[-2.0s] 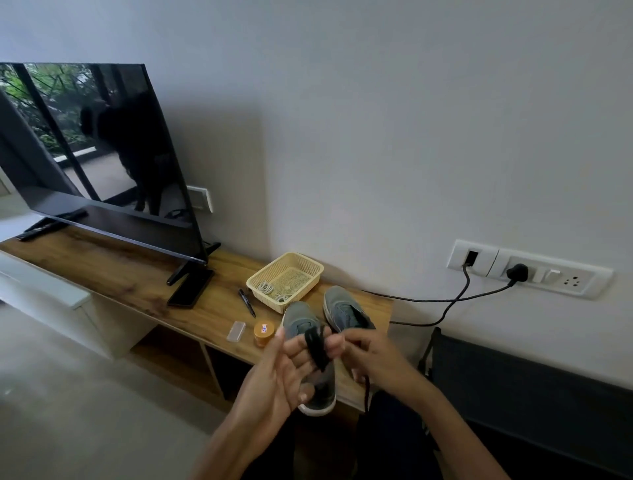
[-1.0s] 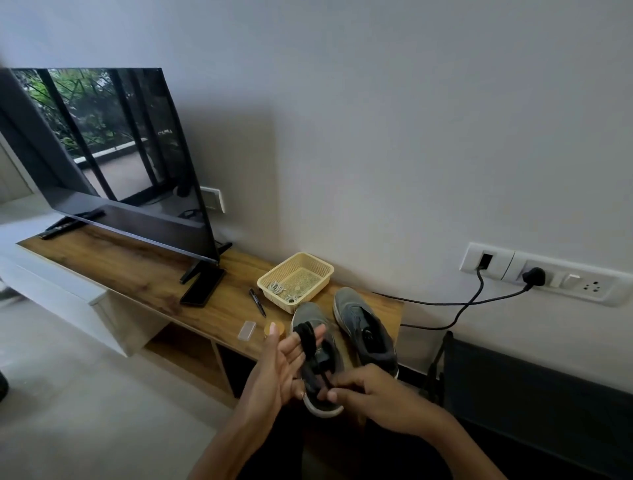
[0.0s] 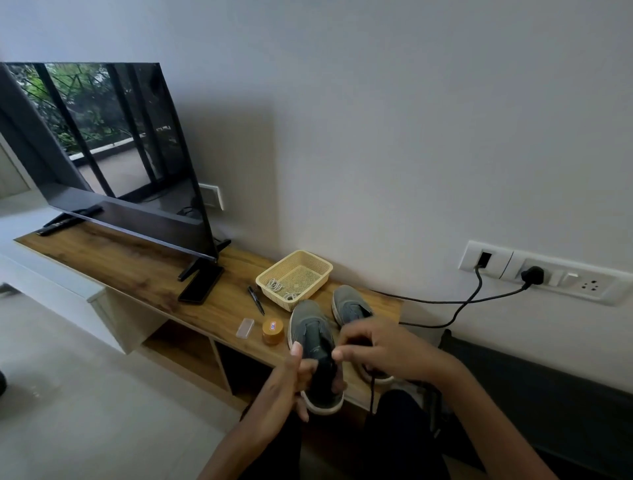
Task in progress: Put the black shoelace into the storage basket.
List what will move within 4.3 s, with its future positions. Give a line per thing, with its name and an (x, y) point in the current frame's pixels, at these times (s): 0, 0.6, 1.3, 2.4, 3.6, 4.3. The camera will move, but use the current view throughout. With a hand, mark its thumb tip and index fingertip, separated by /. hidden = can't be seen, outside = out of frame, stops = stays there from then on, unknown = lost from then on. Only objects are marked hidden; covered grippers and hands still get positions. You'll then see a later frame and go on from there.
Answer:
black shoelace: (324, 376) (311, 350) (311, 352) (309, 372) (303, 361) (303, 354)
left hand: (298, 334)/(334, 367) (286, 329)/(316, 338) (300, 355)/(317, 339) (299, 349)/(316, 376) (281, 345)/(298, 344) (297, 354)/(292, 341)
right hand: (329, 351)/(333, 360) (323, 380)/(316, 383) (330, 391)/(316, 382) (313, 379)/(308, 369) (289, 360)/(285, 356) (306, 349)/(305, 346)

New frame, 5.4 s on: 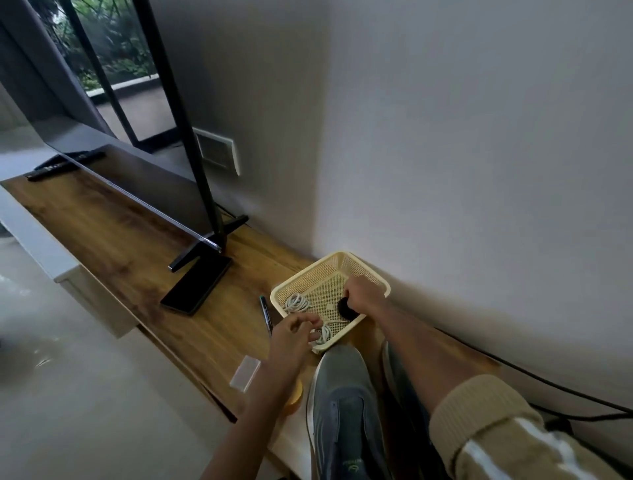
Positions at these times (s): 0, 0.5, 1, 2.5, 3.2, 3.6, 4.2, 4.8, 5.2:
black shoelace: hidden hidden (457, 453) outside outside outside outside outside outside
left hand: (305, 323)/(318, 319) (320, 334)/(334, 336) (431, 446)/(450, 458) unknown
right hand: (351, 298)/(347, 297) (379, 287)/(371, 285) (471, 445)/(465, 436) unknown

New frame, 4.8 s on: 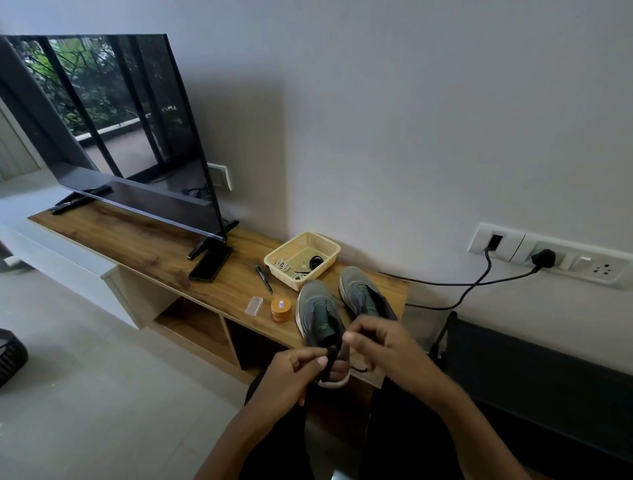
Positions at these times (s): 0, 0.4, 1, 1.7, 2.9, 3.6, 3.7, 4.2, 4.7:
black shoelace: (331, 358) (316, 333) (333, 358) (335, 363) (314, 341) (326, 335) (325, 341) (335, 350) (342, 373)
left hand: (321, 359)/(334, 353) (306, 329)/(324, 318) (301, 324)/(347, 353) (295, 322)/(345, 358) (295, 325)/(322, 331) (298, 318)/(335, 324) (302, 325)/(333, 331) (306, 326)/(346, 341) (329, 349)/(351, 374)
right hand: (343, 335)/(341, 346) (340, 352)/(336, 374) (346, 320)/(349, 333) (347, 318)/(348, 327) (338, 382)/(340, 395) (344, 381)/(340, 395) (349, 376)/(345, 386) (355, 352)/(345, 360) (350, 345)/(352, 348)

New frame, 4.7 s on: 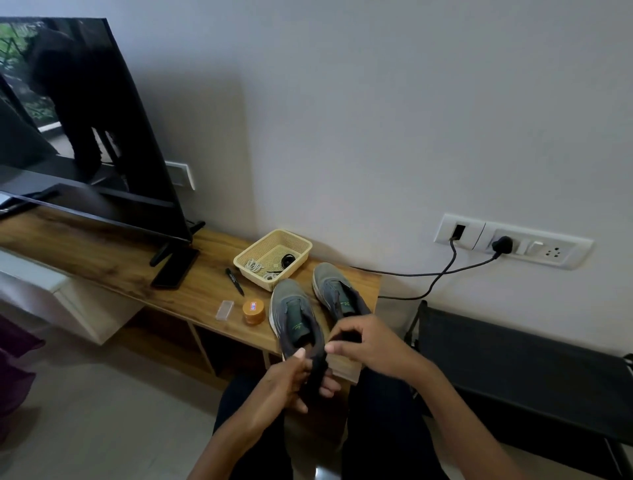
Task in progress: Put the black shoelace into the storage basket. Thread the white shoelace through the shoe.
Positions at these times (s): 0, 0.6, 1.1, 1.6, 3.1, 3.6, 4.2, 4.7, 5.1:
black shoelace: (315, 374) (308, 359) (314, 368) (316, 367) (270, 246) (273, 254) stops
white shoelace: (270, 275) (270, 275) (270, 275) (270, 275) (270, 275) (270, 275) (275, 274) (269, 238) (302, 331)
left hand: (301, 350)/(325, 373) (306, 375)/(318, 347) (310, 372)/(330, 370) (316, 372)/(332, 364) (262, 246)/(265, 245) (253, 240)/(259, 242) (263, 273)/(262, 273) (260, 231)/(258, 235) (296, 324)/(295, 328)
right hand: (322, 345)/(324, 348) (314, 387)/(302, 387) (315, 370)/(311, 350) (318, 362)/(318, 363) (275, 246)/(279, 242) (282, 239)/(280, 244) (300, 243)/(294, 244) (320, 249)/(313, 246) (338, 327)/(330, 324)

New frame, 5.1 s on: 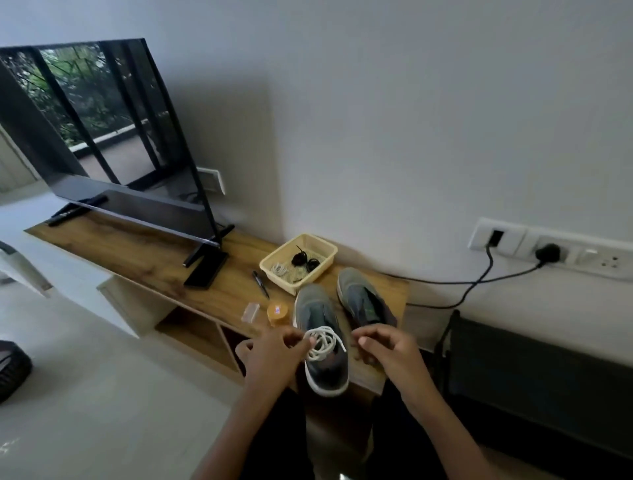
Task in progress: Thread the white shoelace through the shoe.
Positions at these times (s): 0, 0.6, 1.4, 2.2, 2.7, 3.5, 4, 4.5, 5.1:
white shoelace: (322, 342) (325, 381) (334, 326) (369, 334) (357, 324) (355, 335) stops
left hand: (316, 334)/(316, 339) (311, 367)/(318, 365) (264, 304)/(277, 314) (253, 320)/(258, 337) (318, 336)/(321, 334) (324, 314)/(327, 314) (325, 316)/(332, 317) (319, 314)/(329, 315) (317, 311)/(324, 308)
right hand: (359, 341)/(351, 337) (372, 348)/(364, 339) (494, 254)/(494, 249) (517, 242)/(517, 241) (439, 239)/(437, 234) (333, 295)/(329, 299) (326, 297)/(326, 301) (330, 308)/(328, 309) (331, 298)/(329, 302)

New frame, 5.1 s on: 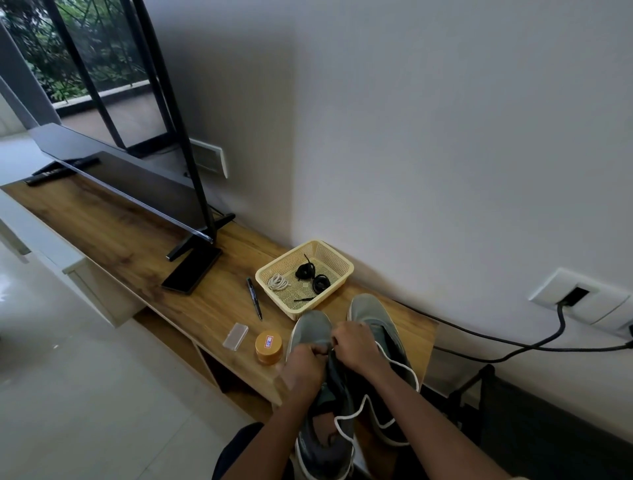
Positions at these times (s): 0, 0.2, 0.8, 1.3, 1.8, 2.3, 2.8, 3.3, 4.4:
white shoelace: (367, 397) (368, 397) (373, 343) (332, 352) (285, 348) (275, 369) (346, 352) (328, 350) (384, 347)
left hand: (318, 349)/(329, 346) (319, 349)/(327, 348) (318, 345)/(317, 351) (244, 328)/(248, 325) (102, 325)/(98, 320) (89, 306)/(91, 303) (303, 363)/(294, 330) (276, 391)/(282, 387) (299, 357)/(302, 352)
right hand: (339, 337)/(336, 340) (339, 340)/(336, 346) (327, 366)/(331, 362) (336, 427)/(335, 407) (346, 374)/(340, 379) (344, 370)/(341, 372) (306, 361)/(299, 361) (425, 274)/(424, 271) (321, 348)/(318, 354)

